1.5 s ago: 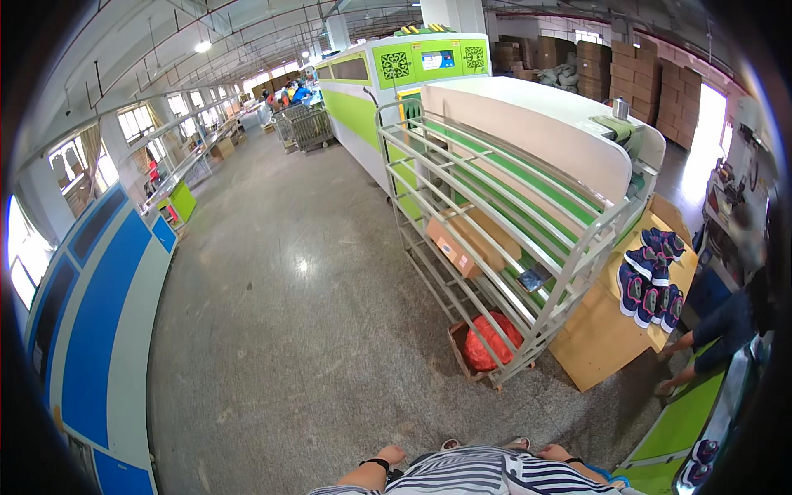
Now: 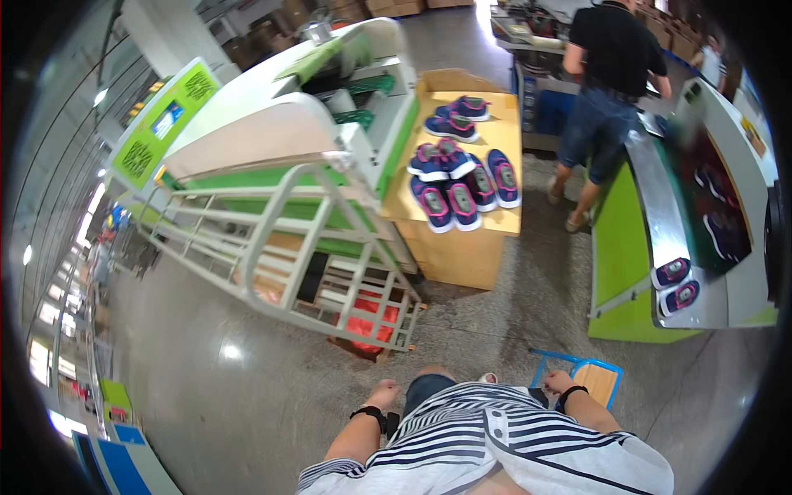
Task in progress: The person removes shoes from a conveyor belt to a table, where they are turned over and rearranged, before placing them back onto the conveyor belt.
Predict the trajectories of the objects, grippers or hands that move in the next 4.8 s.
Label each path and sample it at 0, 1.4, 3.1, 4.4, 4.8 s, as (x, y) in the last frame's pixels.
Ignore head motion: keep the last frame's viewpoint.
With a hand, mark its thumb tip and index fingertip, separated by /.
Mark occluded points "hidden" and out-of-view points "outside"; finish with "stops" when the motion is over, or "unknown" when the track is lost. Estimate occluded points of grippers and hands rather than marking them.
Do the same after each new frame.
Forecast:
navy and pink sneaker: (450, 127) (450, 127) (325, 153) (289, 124) (289, 124)
navy and pink sneaker: (463, 109) (463, 109) (386, 66) (353, 70) (353, 70)
navy and pink sneaker: hidden (494, 94) (494, 94) (442, 118) (430, 63)
left hand: (399, 388)/(398, 388) (442, 200)/(424, 182) (336, 145)/(349, 139) (434, 178)/(436, 179) (409, 115)/(416, 121)
right hand: (544, 381)/(545, 387) (554, 219)/(554, 222) (406, 78)/(403, 68) (440, 130)/(449, 133) (466, 118)/(447, 105)

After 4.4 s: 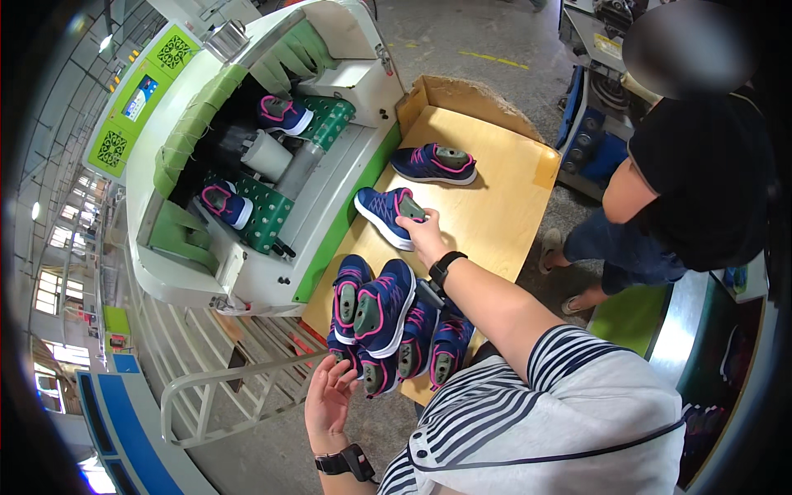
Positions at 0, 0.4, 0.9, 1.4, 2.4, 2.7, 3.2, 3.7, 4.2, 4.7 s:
navy and pink sneaker: (391, 215) (282, 259) (252, 229) (245, 227) (224, 209) stops
navy and pink sneaker: (385, 307) (385, 307) (377, 305) (393, 290) (273, 125) stops
navy and pink sneaker: (434, 165) (434, 165) (434, 165) (434, 165) (425, 165) (445, 244) (280, 396) (305, 414) (276, 263) (259, 230)
navy and pink sneaker: (350, 297) (350, 297) (350, 297) (350, 297) (350, 297) (350, 297) (350, 297) (349, 295) (385, 248) (319, 125)
left hand: (319, 372)/(331, 356) (281, 301)/(318, 263) (252, 248)/(279, 225) (262, 247)/(280, 233) (304, 362)/(316, 351) (328, 342)/(338, 330) (278, 408)/(305, 382) (296, 442)/(320, 407) (262, 286)/(298, 251) (265, 259)/(285, 234)
right hand: (394, 218)/(417, 209) (376, 316)/(359, 268) (370, 360)/(352, 310) (415, 309)/(410, 264) (432, 177)/(426, 150) (442, 250)/(455, 218) (374, 307)/(387, 269) (335, 315)/(365, 268) (408, 254)/(406, 219) (338, 123)/(335, 98)

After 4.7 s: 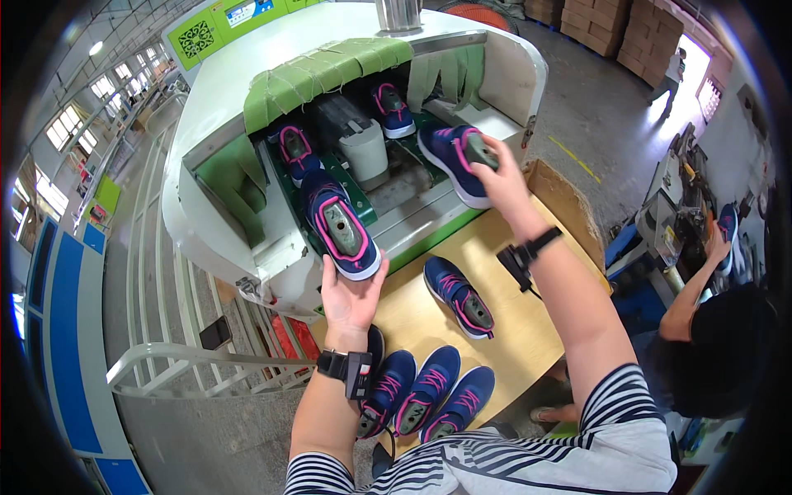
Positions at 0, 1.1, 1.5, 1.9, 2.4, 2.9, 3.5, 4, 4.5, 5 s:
navy and pink sneaker: (340, 226) (303, 154) stops
navy and pink sneaker: (460, 161) (421, 123) stops
navy and pink sneaker: (459, 297) (492, 330) (508, 371) (508, 374) (517, 363) (514, 367) (521, 349) (428, 137) (435, 160) (435, 160)
navy and pink sneaker: hidden (667, 271) (667, 271) (667, 271) (424, 299) (458, 320) (451, 343) (336, 194) (338, 213) (338, 213)
left hand: (324, 255)/(356, 240) (412, 422)/(404, 379) (411, 418)/(401, 378) (411, 419)/(400, 382) (381, 286)/(366, 282) (395, 307)/(380, 281) (415, 354)/(411, 314) (360, 208)/(306, 192) (399, 417)/(391, 389) (401, 411)/(391, 388)
right hand: (474, 168)/(481, 141) (492, 345)/(503, 313) (501, 389)/(522, 359) (502, 389)/(523, 358) (509, 386)/(529, 356) (495, 393)/(514, 365) (526, 364)/(536, 341) (432, 153)/(451, 127) (451, 407)/(441, 391) (450, 402)/(443, 392)

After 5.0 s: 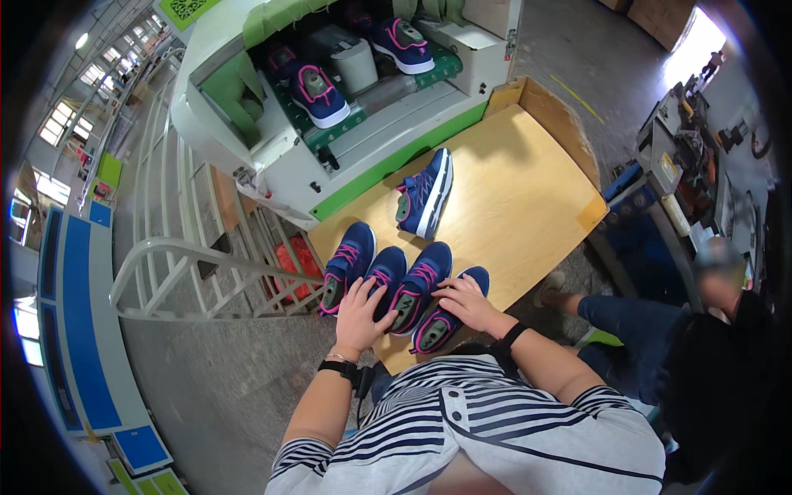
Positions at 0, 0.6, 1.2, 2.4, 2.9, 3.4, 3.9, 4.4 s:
navy and pink sneaker: (424, 193) (424, 193) (424, 191) (320, 93) (328, 95) stops
navy and pink sneaker: (450, 309) (457, 304) (494, 237) (411, 56) stops
navy and pink sneaker: hidden (716, 166) (716, 166) (716, 166) (716, 166) (480, 237) (517, 246) (359, 277)
left hand: (393, 313)/(384, 287) (387, 287)/(383, 279) (431, 210)/(409, 203) (346, 122)/(298, 104) (383, 230)/(373, 190) (392, 305)/(385, 286) (392, 300)/(385, 282) (297, 282)/(344, 264)
right hand: (443, 303)/(437, 296) (453, 335)/(434, 323) (490, 281)/(492, 260) (424, 66)/(440, 54) (411, 155)/(418, 131) (468, 289)/(476, 246) (506, 265)/(532, 249) (400, 284)/(421, 249)

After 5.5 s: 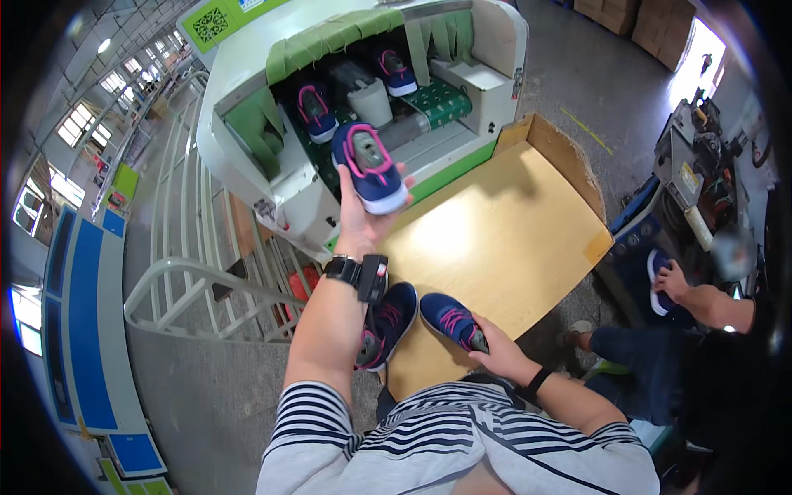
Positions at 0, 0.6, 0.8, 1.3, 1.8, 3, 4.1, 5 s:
navy and pink sneaker: (369, 167) (347, 139) (349, 132) stops
navy and pink sneaker: (454, 324) (437, 129) (426, 94) stops
navy and pink sneaker: (389, 323) (389, 323) (389, 323) (389, 323) (394, 317) (414, 276) (356, 159) (326, 132)
navy and pink sneaker: (661, 281) (661, 281) (661, 281) (443, 246) (465, 242) (498, 304) (427, 96) (406, 81)
navy and pink sneaker: hidden hidden hidden hidden (722, 204) (722, 204) (722, 204) (482, 236)
left hand: (337, 171)/(383, 162) (341, 182)/(369, 176) (340, 182)/(370, 173) (363, 227)/(372, 217) (392, 350)/(367, 316) (411, 295)/(388, 256) (369, 148)/(326, 139) (361, 291)/(337, 259)
right hand: (471, 355)/(476, 316) (463, 152)/(479, 119) (436, 100)/(448, 73) (434, 287)/(440, 245) (464, 266)/(482, 239) (501, 342)/(520, 300) (435, 99)/(443, 74) (499, 279)/(486, 233)

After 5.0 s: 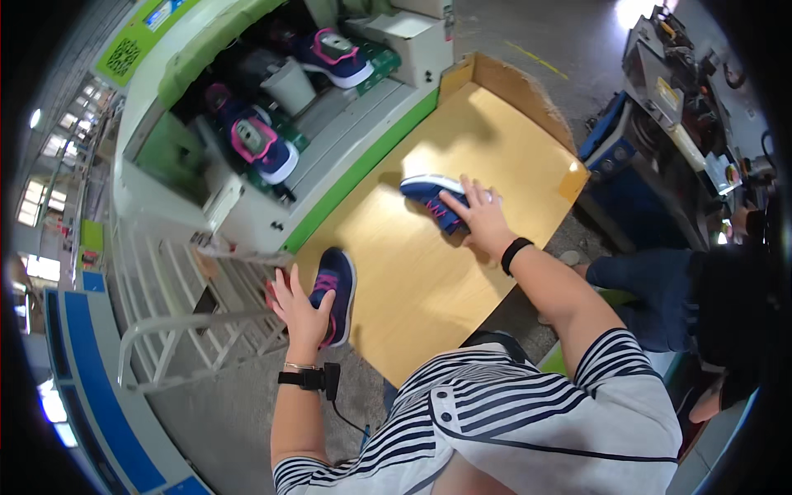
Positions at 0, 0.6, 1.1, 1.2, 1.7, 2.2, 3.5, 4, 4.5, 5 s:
navy and pink sneaker: (332, 295) (368, 299) stops
navy and pink sneaker: (439, 202) (406, 300) stops
left hand: (327, 290)/(293, 265) (390, 324)/(359, 288) (416, 401)/(410, 382) (412, 407)/(406, 391) (394, 420)/(390, 415) (385, 420)/(387, 415) (381, 398)/(389, 374) (302, 270)/(305, 269) (308, 259)/(312, 263) (321, 273)/(293, 262)
right hand: (471, 239)/(445, 193) (404, 306)/(421, 277) (398, 296)/(410, 268) (401, 305)/(411, 281) (408, 326)/(416, 313) (390, 337)/(398, 320) (456, 317)/(432, 310) (480, 405)/(492, 399) (545, 332)/(519, 327) (525, 273)/(492, 279)

